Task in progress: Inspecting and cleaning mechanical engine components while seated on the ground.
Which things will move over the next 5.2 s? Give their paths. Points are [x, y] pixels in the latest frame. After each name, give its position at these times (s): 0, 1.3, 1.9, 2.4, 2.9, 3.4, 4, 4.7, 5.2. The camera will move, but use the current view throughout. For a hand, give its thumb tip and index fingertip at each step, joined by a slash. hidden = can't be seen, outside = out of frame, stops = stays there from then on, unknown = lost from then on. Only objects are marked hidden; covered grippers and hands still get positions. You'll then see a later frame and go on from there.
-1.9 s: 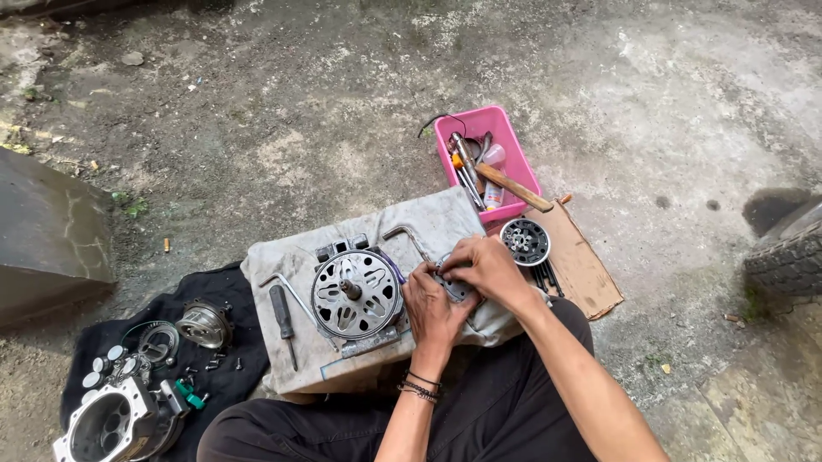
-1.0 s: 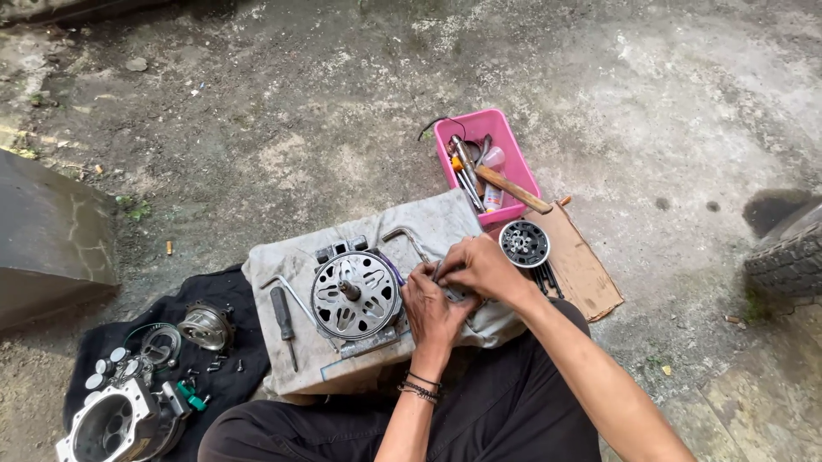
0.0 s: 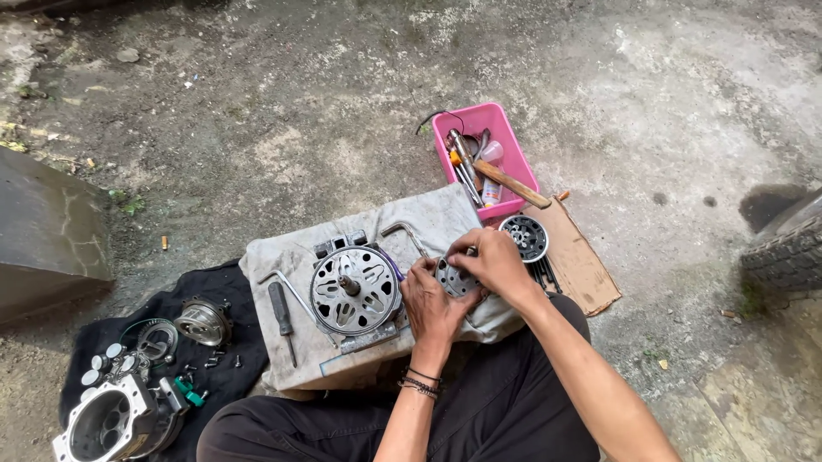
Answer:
small piece of sandpaper: hidden hidden hidden hidden hidden [463, 273] [491, 266] [484, 281] [462, 301]
left hand: [476, 291]/[432, 263] [472, 291]/[434, 263] [468, 292]/[433, 264] [466, 290]/[436, 263] [462, 289]/[436, 260] [479, 291]/[433, 248] [449, 270]/[444, 273] [455, 248]/[425, 249] [420, 270]/[447, 255]
right hand: [452, 264]/[450, 258] [448, 277]/[441, 271] [454, 278]/[444, 275] [451, 286]/[445, 281] [454, 292]/[448, 287] [471, 274]/[468, 269] [491, 269]/[492, 266] [486, 282]/[489, 280] [461, 301]/[470, 300]

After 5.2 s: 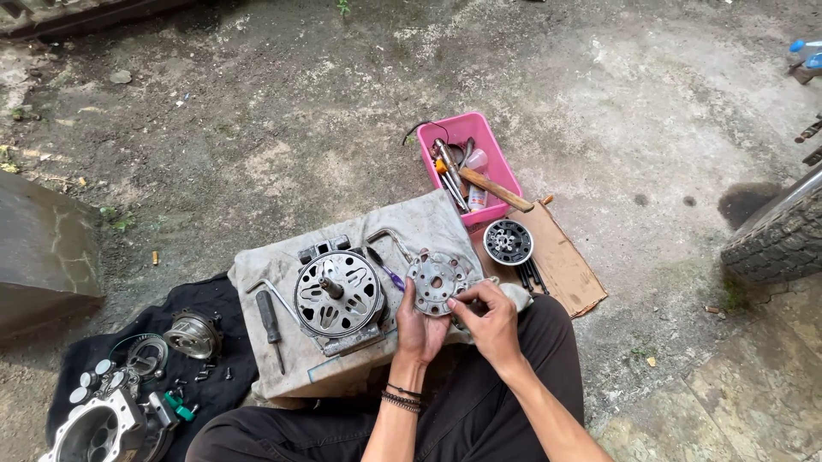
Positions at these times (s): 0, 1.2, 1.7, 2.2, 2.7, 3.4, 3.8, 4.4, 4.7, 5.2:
small piece of sandpaper: [448, 302] hidden [457, 283] hidden hidden [431, 296] [440, 287] [455, 272] [451, 278] [444, 289]
left hand: [406, 273]/[432, 258] [412, 272]/[437, 262] [412, 276]/[436, 262] [412, 275]/[439, 261] [415, 279]/[443, 273] [413, 276]/[446, 265] [416, 276]/[444, 268] [409, 273]/[435, 258] [413, 277]/[439, 266] [411, 271]/[442, 265]
right hand: [447, 302]/[456, 300] [453, 295]/[459, 292] [459, 288]/[466, 285] [449, 281]/[458, 280] [439, 295]/[445, 294] [436, 298]/[441, 295] [437, 300]/[444, 296] [458, 276]/[464, 275] [443, 291]/[449, 285] [444, 293]/[451, 288]

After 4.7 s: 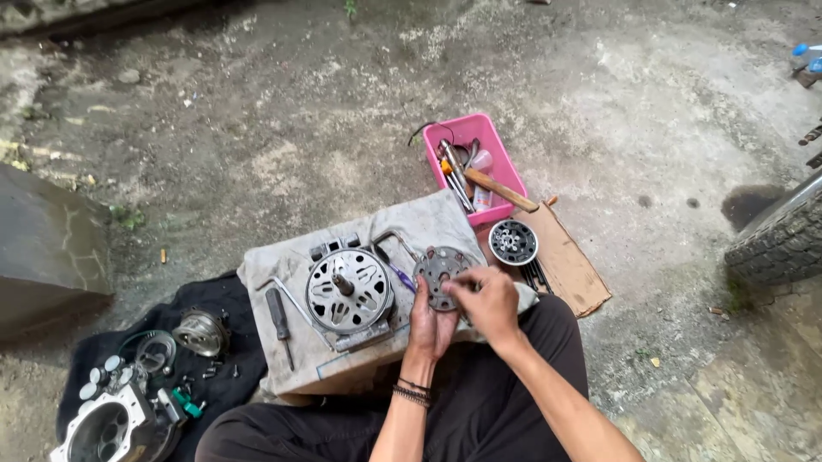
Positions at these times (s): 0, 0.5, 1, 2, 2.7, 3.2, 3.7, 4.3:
small piece of sandpaper: [454, 276] [447, 286] hidden hidden [451, 298] [454, 293] [456, 289] hidden
right hand: [447, 288]/[453, 283] [448, 290]/[455, 286] [461, 289]/[470, 283] [451, 298]/[459, 296] [452, 302]/[458, 300] [454, 293]/[463, 292] stops

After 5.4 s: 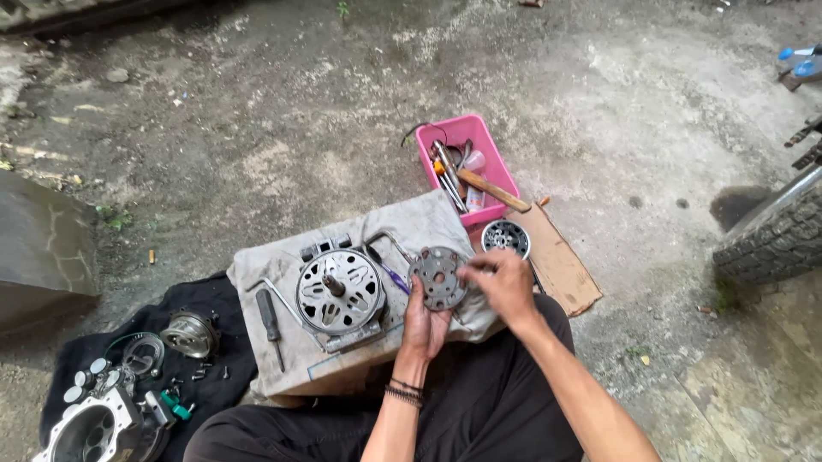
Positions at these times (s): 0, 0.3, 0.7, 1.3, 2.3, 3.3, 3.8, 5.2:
small piece of sandpaper: hidden [459, 271] hidden hidden [444, 262] hidden hidden hidden
right hand: [460, 272]/[466, 270] [459, 274]/[466, 270] [452, 266]/[461, 265] [451, 262]/[458, 258] [447, 265]/[449, 261] [452, 269]/[458, 268] [456, 276]/[465, 276] [482, 254]/[488, 253]

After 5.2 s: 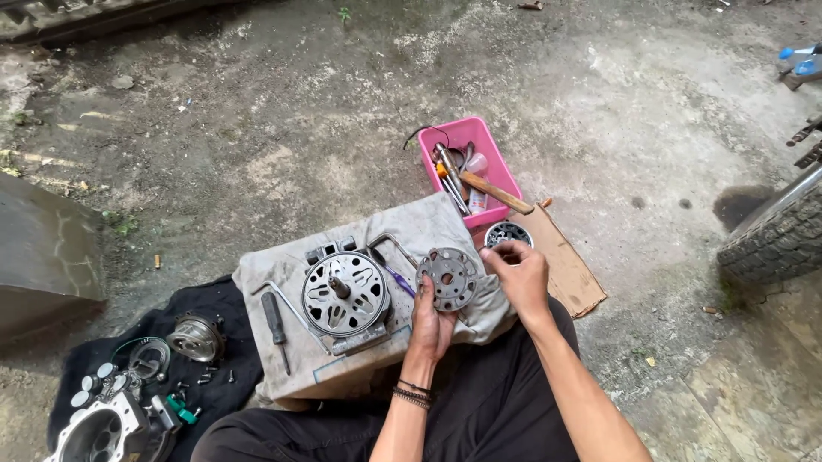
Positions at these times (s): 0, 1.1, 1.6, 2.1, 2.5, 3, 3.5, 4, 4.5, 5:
small piece of sandpaper: hidden [454, 296] [458, 290] [462, 285] [461, 285] [461, 285] [461, 285] [466, 283] [486, 289] [509, 297]
left hand: [425, 269]/[441, 261] [428, 270]/[440, 269] [421, 277]/[440, 268] [421, 272]/[441, 263] [421, 277]/[441, 267] [421, 276]/[440, 265] [420, 276]/[440, 266] [421, 276]/[438, 266] [440, 280]/[438, 269] [466, 330]/[455, 289]
right hand: [485, 254]/[490, 252] [453, 299]/[457, 296] [449, 298]/[454, 295] [461, 290]/[468, 290] [449, 298]/[457, 297] [456, 290]/[465, 290] [459, 289]/[467, 288] [465, 288]/[471, 287] [507, 272]/[514, 259] [517, 304]/[507, 296]

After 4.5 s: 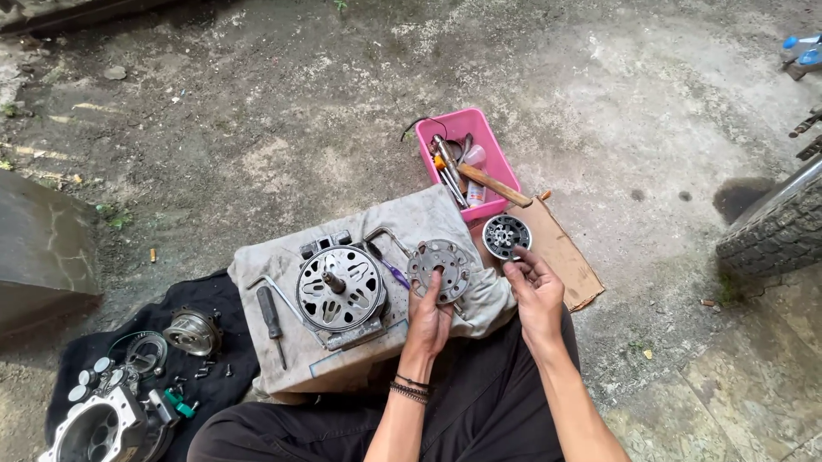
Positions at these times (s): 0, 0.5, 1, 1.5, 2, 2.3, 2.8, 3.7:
round perforated metal plate: [438, 271] [445, 285] [446, 292] [461, 295] [459, 291] [469, 290] [453, 324] [463, 307]
small piece of sandpaper: [485, 281] [508, 288] [485, 306] [502, 290] [500, 297] [506, 302] [485, 354] hidden
left hand: [438, 272]/[437, 260] [465, 322]/[454, 281] [474, 325]/[452, 280] [447, 296]/[452, 278] [455, 299]/[450, 282] [448, 298]/[429, 258] [408, 306]/[465, 269] [428, 295]/[460, 262]
right hand: [506, 263]/[514, 250] [516, 295]/[506, 288] [483, 314]/[484, 306] [501, 298]/[498, 296] [496, 308]/[498, 286] [504, 309]/[510, 302] [473, 367]/[483, 347] [469, 306]/[488, 290]

